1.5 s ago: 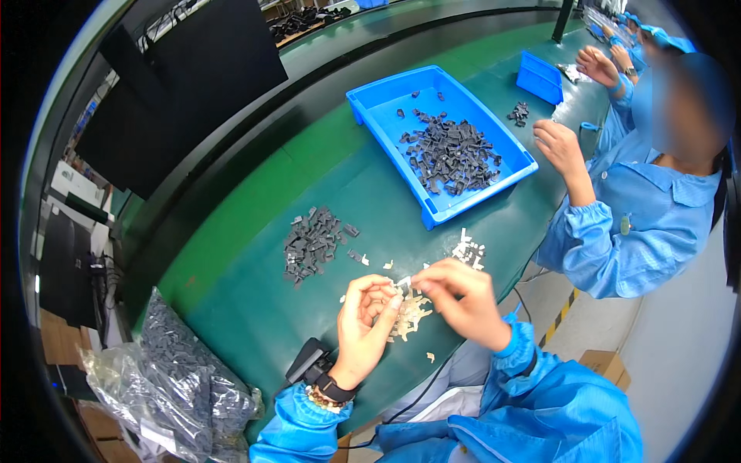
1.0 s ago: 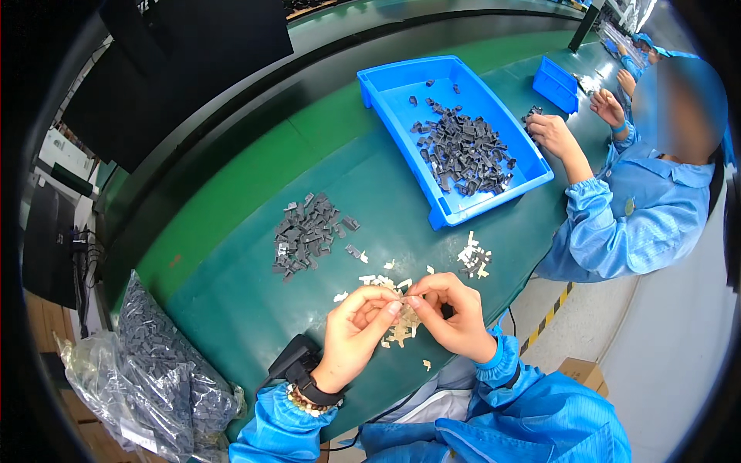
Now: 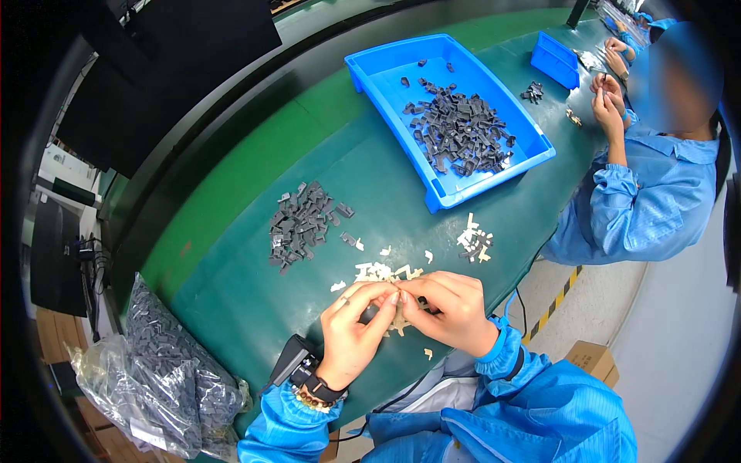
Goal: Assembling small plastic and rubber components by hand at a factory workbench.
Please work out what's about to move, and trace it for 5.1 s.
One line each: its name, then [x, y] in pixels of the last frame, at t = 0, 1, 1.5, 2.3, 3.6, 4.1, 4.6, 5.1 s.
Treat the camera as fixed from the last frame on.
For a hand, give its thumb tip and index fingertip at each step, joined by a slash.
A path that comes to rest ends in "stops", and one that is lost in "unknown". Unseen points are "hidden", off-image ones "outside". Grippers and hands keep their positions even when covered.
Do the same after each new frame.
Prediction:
small dark grey plastic cover: [348, 240] [348, 240] [348, 240] [348, 240] hidden [390, 289] [399, 291] [400, 292]
small black adhesive rubber pad: hidden [403, 298] [403, 305] [405, 308] [428, 258] [418, 278] [409, 283] [407, 284]
left hand: [394, 297]/[392, 287] [392, 306]/[391, 294] [396, 312]/[393, 307] [398, 311]/[393, 305] [351, 244]/[353, 226] [381, 294]/[372, 285] [390, 300]/[382, 296] unknown
right hand: [406, 292]/[402, 286] [411, 303]/[407, 297] [410, 307]/[406, 300] [412, 308]/[408, 300] [428, 270]/[428, 265] [421, 282]/[421, 281] [413, 291]/[414, 292] [413, 290]/[413, 292]

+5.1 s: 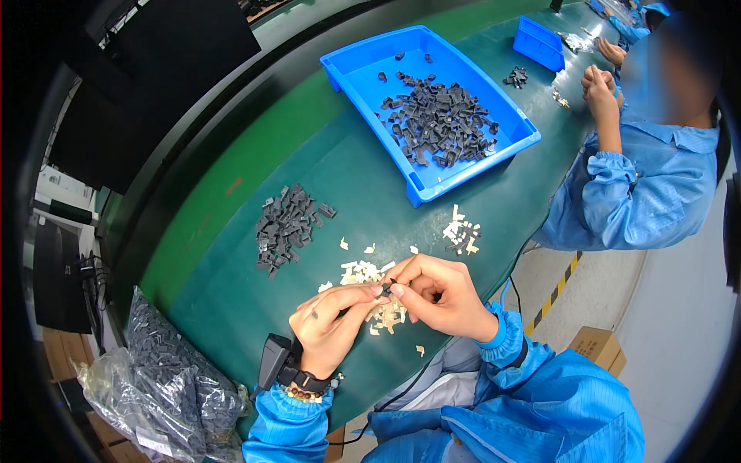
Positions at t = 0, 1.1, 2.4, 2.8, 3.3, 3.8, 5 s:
small dark grey plastic cover: [386, 291] [382, 290] [398, 315] [391, 308] [393, 308] [384, 303] [382, 292]
small black adhesive rubber pad: [393, 282] [390, 282] [406, 303] [396, 304] [399, 302] [393, 292] [388, 287]
right hand: [398, 288]/[399, 291] [392, 291]/[397, 290] [414, 313]/[412, 299] [401, 306]/[395, 297] [403, 304]/[401, 297] [400, 284]/[395, 269] [391, 287]/[390, 283]

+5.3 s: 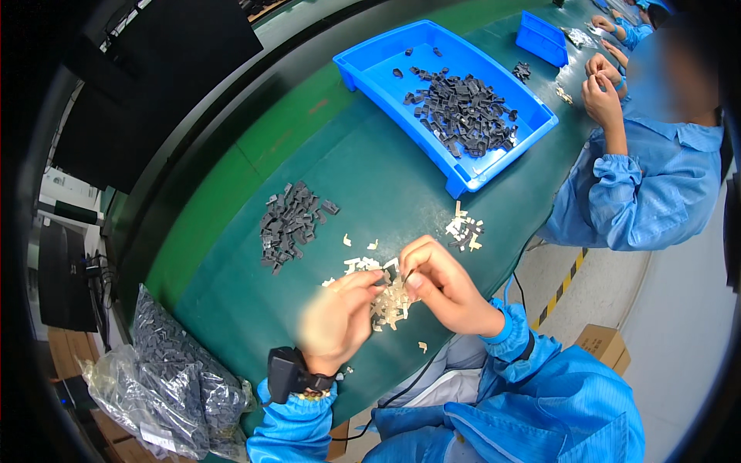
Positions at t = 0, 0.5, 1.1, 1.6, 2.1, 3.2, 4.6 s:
small dark grey plastic cover: [383, 278] [386, 282] [387, 282] [387, 283] [388, 283] [387, 285] [393, 300]
left hand: [369, 284]/[369, 287] [375, 288]/[353, 276] [380, 288]/[360, 271] [379, 288]/[360, 273] [379, 289]/[359, 273] [379, 288]/[361, 276] [387, 301]/[348, 279]
right hand: [408, 279]/[405, 274] [400, 283]/[400, 277] [400, 283]/[405, 280] [400, 283]/[402, 280] [398, 284]/[403, 278] [398, 284]/[399, 277] [401, 304]/[393, 289]

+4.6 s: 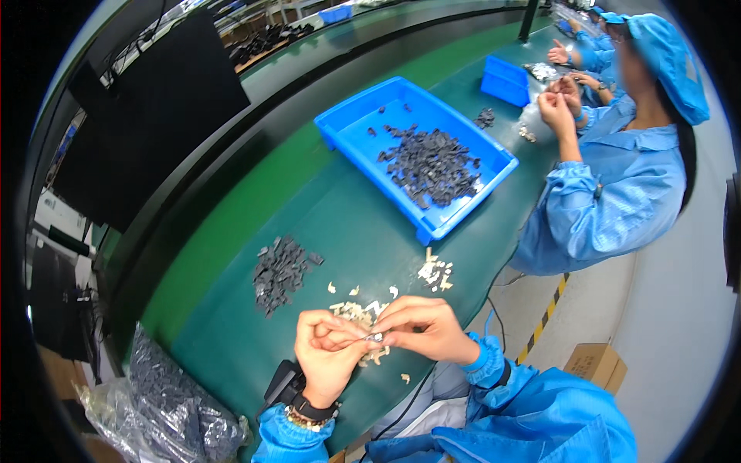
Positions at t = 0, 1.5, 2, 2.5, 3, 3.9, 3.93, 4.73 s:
left hand: [371, 338]/[334, 319] [382, 339]/[363, 315] [369, 325]/[349, 304] [366, 319]/[366, 311] [368, 325]/[370, 317] [363, 323]/[363, 315] stops
right hand: [384, 340]/[375, 326] [429, 263]/[432, 258] [375, 316]/[365, 294] [380, 317]/[376, 286] [382, 324]/[377, 295] [380, 319]/[379, 315] stops

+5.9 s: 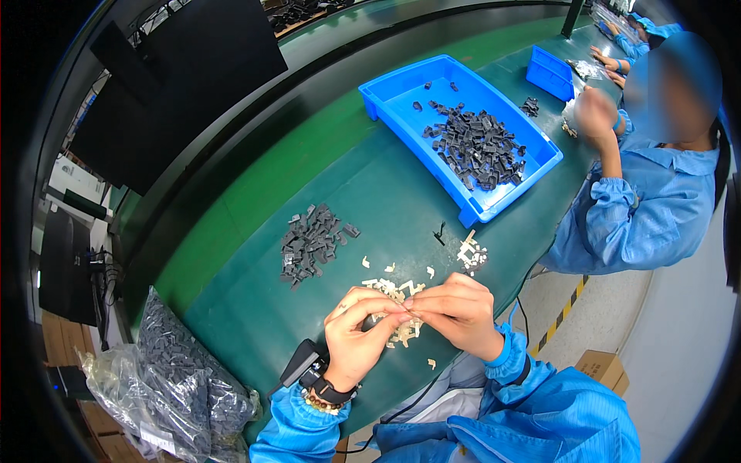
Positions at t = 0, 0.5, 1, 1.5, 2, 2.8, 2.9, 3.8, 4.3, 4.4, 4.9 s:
small black adhesive rubber pad: [406, 308] [407, 309] [426, 284] [426, 278] [427, 278] [419, 287] [424, 282] [406, 297] [400, 295] stops
left hand: [403, 316]/[398, 308] [402, 315]/[395, 311] [401, 315]/[398, 310] [308, 268]/[297, 258] [316, 264]/[308, 254] [381, 313]/[389, 291] stops
right hand: [415, 311]/[411, 304] [416, 312]/[412, 304] [427, 289]/[426, 283] [428, 286]/[427, 282] [428, 286]/[427, 282] [419, 295]/[419, 291] [421, 293]/[421, 284] [414, 300]/[412, 297] [407, 302]/[411, 301] stops

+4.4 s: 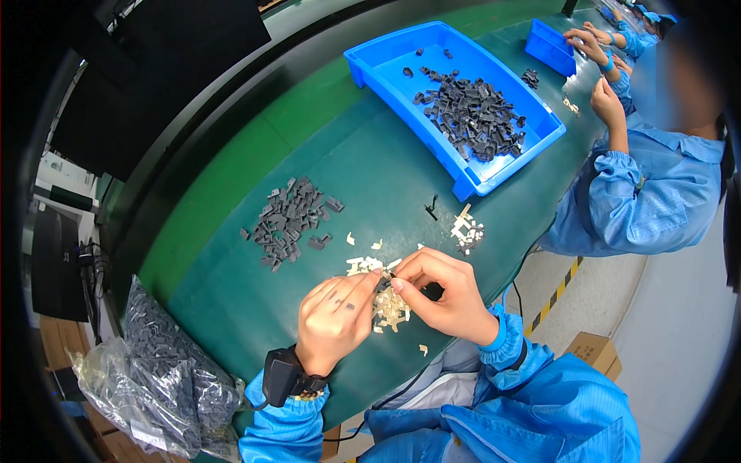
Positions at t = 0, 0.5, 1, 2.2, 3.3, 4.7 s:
small dark grey plastic cover: [383, 284] [383, 285] [387, 294] [389, 319] hidden hidden
left hand: [366, 288]/[378, 273] [366, 290]/[379, 275] [366, 294]/[380, 280] [379, 311]/[386, 303] [387, 284]/[389, 276] [391, 286]/[393, 281]
right hand: [397, 283]/[400, 282] [397, 284]/[401, 282] [397, 290]/[398, 284] [401, 317]/[393, 305] [437, 221]/[437, 212] [463, 228]/[468, 217]

